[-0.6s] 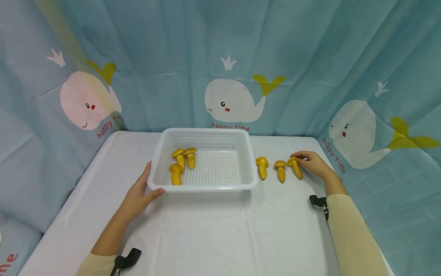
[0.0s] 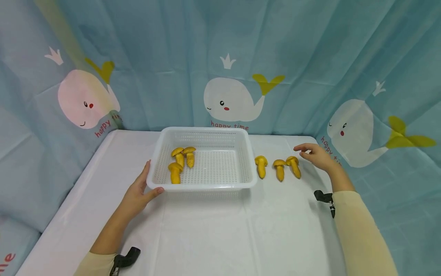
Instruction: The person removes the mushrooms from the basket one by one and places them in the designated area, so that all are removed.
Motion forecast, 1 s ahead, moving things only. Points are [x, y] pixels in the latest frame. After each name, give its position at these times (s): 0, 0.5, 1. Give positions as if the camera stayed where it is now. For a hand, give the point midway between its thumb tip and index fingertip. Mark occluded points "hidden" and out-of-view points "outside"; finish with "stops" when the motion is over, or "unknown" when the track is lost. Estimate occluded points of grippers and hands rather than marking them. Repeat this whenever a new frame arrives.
right hand: [294, 151] [286, 129] [252, 114]

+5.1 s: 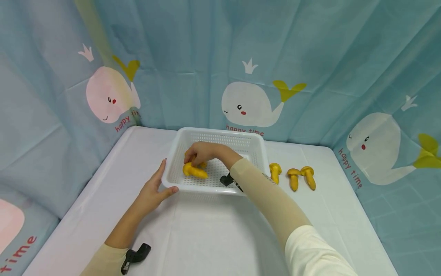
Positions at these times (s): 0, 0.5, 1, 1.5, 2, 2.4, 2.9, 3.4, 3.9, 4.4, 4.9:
yellow mushroom: [195, 171] [193, 159] [202, 155] [217, 156] [238, 159] [257, 165] [279, 175] [286, 185] [282, 193] [280, 197] [280, 198]
right hand: [183, 166] [182, 151] [193, 146] [209, 145] [233, 148] [254, 155] [277, 167] [285, 176] [280, 184] [277, 188] [277, 189]

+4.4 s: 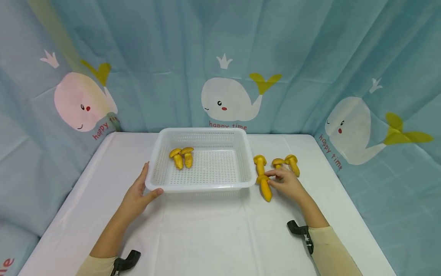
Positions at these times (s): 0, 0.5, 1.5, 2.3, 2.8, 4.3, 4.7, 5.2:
right hand: [262, 179] [262, 181] [264, 162] [233, 132] [204, 124] [178, 146] [179, 151] [181, 152]

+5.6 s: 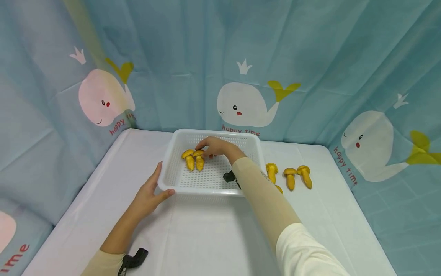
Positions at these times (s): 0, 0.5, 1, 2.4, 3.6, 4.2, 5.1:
yellow mushroom: [200, 160] [200, 159] [202, 152] [227, 150] [281, 169] [294, 182] [296, 197]
right hand: [194, 155] [193, 153] [194, 146] [218, 142] [277, 159] [291, 174] [292, 190]

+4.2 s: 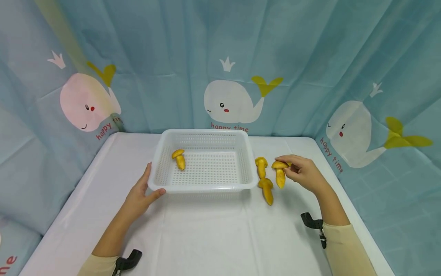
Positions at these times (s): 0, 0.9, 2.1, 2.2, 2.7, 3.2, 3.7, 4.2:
yellow mushroom: [280, 174] [283, 189] [284, 193] stops
right hand: [277, 167] [280, 182] [280, 186] [280, 185] [280, 185] [282, 175] [278, 155] [255, 135]

